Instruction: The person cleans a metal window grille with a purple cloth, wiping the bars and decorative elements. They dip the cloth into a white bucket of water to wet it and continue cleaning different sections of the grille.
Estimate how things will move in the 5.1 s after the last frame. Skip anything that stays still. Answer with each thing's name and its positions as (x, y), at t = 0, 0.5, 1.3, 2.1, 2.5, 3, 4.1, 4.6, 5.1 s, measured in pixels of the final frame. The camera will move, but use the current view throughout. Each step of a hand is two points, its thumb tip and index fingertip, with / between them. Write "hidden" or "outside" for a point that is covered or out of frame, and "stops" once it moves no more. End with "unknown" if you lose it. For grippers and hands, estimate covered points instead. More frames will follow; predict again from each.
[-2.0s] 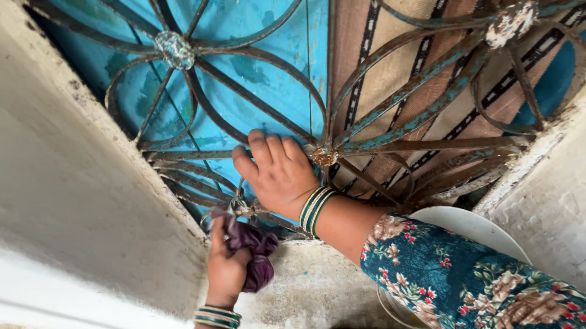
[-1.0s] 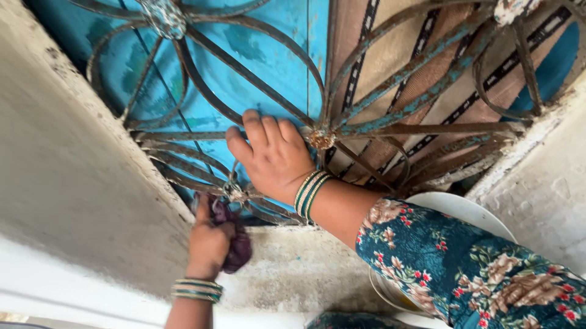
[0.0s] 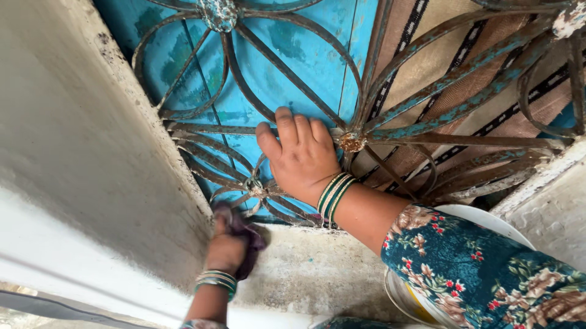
purple cloth: (245, 239) (246, 244) (273, 236) (251, 245) (277, 248) (253, 250) (264, 257) (246, 256) (270, 257)
left hand: (247, 233)/(218, 212) (238, 237)/(207, 212) (262, 226)/(252, 193) (244, 245)/(228, 216) (268, 240)/(258, 199) (240, 239)/(224, 210) (262, 242)/(257, 204) (233, 246)/(224, 214) (260, 244)/(260, 205)
right hand: (274, 147)/(263, 124) (276, 144)/(265, 123) (275, 144)/(265, 124) (275, 141)/(264, 122) (275, 145)/(266, 125) (276, 144)/(266, 123) (298, 197)/(279, 179) (279, 192)/(275, 181) (278, 194)/(275, 184)

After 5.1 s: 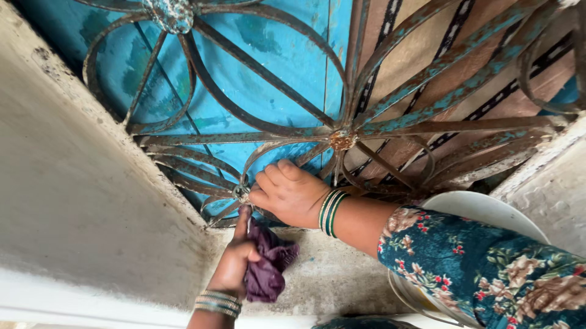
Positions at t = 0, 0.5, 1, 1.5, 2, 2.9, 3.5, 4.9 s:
purple cloth: (267, 262) (258, 218) (268, 215) (272, 216) (298, 228) (305, 249) (303, 249) (294, 214)
left hand: (255, 252)/(252, 209) (272, 244)/(272, 222) (273, 241)/(277, 220) (274, 240)/(277, 220) (310, 255)/(309, 238) (297, 247)/(290, 214) (301, 249)/(306, 239) (289, 232)/(291, 215)
right hand: (267, 200)/(263, 190) (288, 219)/(277, 213) (318, 205)/(312, 194) (320, 207)/(311, 189) (319, 203)/(308, 186) (312, 212)/(308, 198) (309, 215)/(308, 208) (372, 205)/(355, 171)

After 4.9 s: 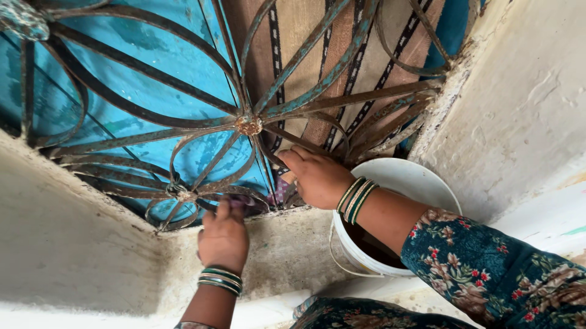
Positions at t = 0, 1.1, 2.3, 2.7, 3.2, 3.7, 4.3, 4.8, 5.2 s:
purple cloth: (238, 205) (241, 207) (289, 222) (249, 187) (232, 193) (250, 202) (253, 181) (246, 199) (221, 187)
left hand: (234, 222)/(236, 206) (229, 215)/(214, 189) (291, 235)/(292, 219) (251, 212)/(259, 191) (244, 214)/(251, 193) (263, 224)/(270, 205) (248, 175)/(240, 149) (236, 189)/(231, 162) (210, 209)/(218, 175)
right hand: (300, 183)/(280, 154) (292, 186)/(278, 157) (291, 183)/(281, 164) (293, 177)/(283, 162) (285, 178)/(280, 161) (287, 178)/(280, 162) (260, 166)/(254, 152) (260, 161)/(253, 154) (262, 148)/(265, 166)

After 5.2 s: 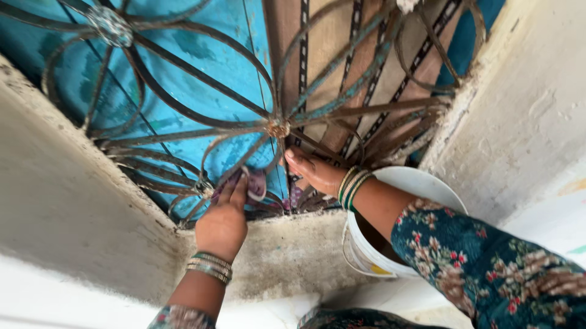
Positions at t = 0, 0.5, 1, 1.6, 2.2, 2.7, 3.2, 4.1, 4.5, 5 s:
purple cloth: (245, 186) (282, 190) (244, 192) (244, 191) (231, 173) (254, 169) (256, 182) (196, 177) (203, 152) (209, 148)
left hand: (234, 207)/(243, 175) (274, 180)/(269, 150) (238, 214)/(241, 179) (230, 215)/(240, 182) (228, 183)/(223, 161) (239, 180)/(244, 140) (241, 152)/(239, 136) (188, 167)/(173, 145) (196, 177)/(198, 152) (212, 163)/(207, 139)
right hand: (287, 151)/(287, 169) (288, 151)/(281, 156) (291, 155)/(291, 156) (290, 156)/(290, 161) (278, 144)/(273, 153) (282, 143)/(275, 144) (281, 144)/(276, 147) (278, 142)/(273, 155) stops

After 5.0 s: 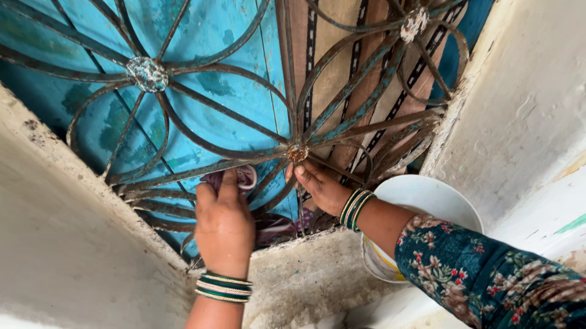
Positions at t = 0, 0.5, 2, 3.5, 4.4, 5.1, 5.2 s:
purple cloth: (234, 180) (239, 178) (209, 217) (189, 179) (260, 162) (272, 190) (282, 189)
left hand: (239, 194)/(231, 172) (247, 189)/(233, 169) (214, 230)/(206, 217) (166, 191)/(166, 143) (194, 162)/(188, 161) (168, 117)/(154, 113) (168, 118)/(154, 116)
right hand: (297, 167)/(290, 180) (296, 168)/(289, 179) (297, 166)/(290, 179) (260, 202)/(262, 210) (242, 111)/(262, 90) (274, 144)/(268, 119) (275, 156)/(273, 128)

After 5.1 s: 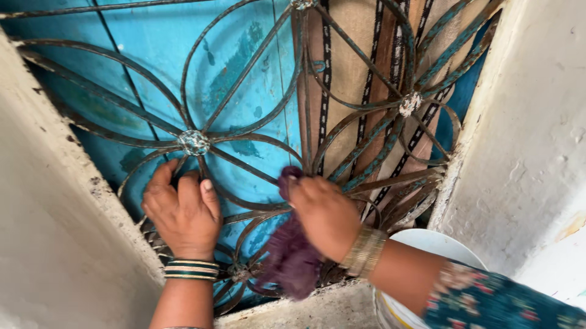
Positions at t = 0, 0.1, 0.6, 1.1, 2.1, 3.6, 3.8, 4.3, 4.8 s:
purple cloth: (291, 245) (300, 244) (259, 236) (319, 214) (216, 194) (266, 210) (270, 200) (303, 242) (219, 184)
left hand: (206, 178)/(194, 175) (206, 179)/(193, 176) (207, 180)/(195, 176) (246, 211)/(225, 197) (218, 183)/(172, 173) (234, 181)/(242, 179) (256, 174)/(246, 154) (302, 225)/(274, 190) (220, 200)/(204, 170)
right hand: (293, 203)/(289, 181) (294, 213)/(293, 189) (256, 185)/(250, 162) (294, 177)/(293, 168) (299, 176)/(290, 154) (292, 148)/(285, 135) stops

